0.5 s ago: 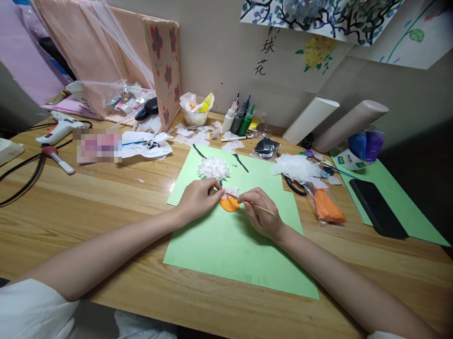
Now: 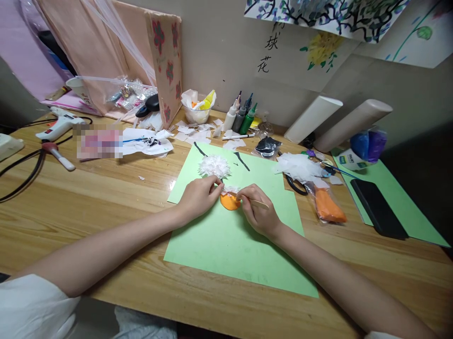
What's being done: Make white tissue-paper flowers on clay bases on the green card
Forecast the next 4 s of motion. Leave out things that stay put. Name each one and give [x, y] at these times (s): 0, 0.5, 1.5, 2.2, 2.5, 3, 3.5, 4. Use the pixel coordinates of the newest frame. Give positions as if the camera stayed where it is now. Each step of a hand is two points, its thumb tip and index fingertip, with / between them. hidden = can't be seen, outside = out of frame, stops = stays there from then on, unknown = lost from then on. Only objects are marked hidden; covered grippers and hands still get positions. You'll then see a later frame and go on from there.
wooden craft stick: [254, 201] [254, 202] [254, 201] [279, 170] [278, 167] [276, 162] [280, 163] [299, 159]
small bunch of white tissue squares: hidden hidden hidden hidden [301, 158] [276, 164] [274, 161] [285, 162]
right hand: [243, 198]/[237, 199] [243, 200]/[235, 199] [244, 198]/[237, 199] [274, 171]/[265, 167] [287, 169]/[287, 158] [267, 171]/[267, 167] [269, 174]/[270, 173] [283, 171]/[286, 169]

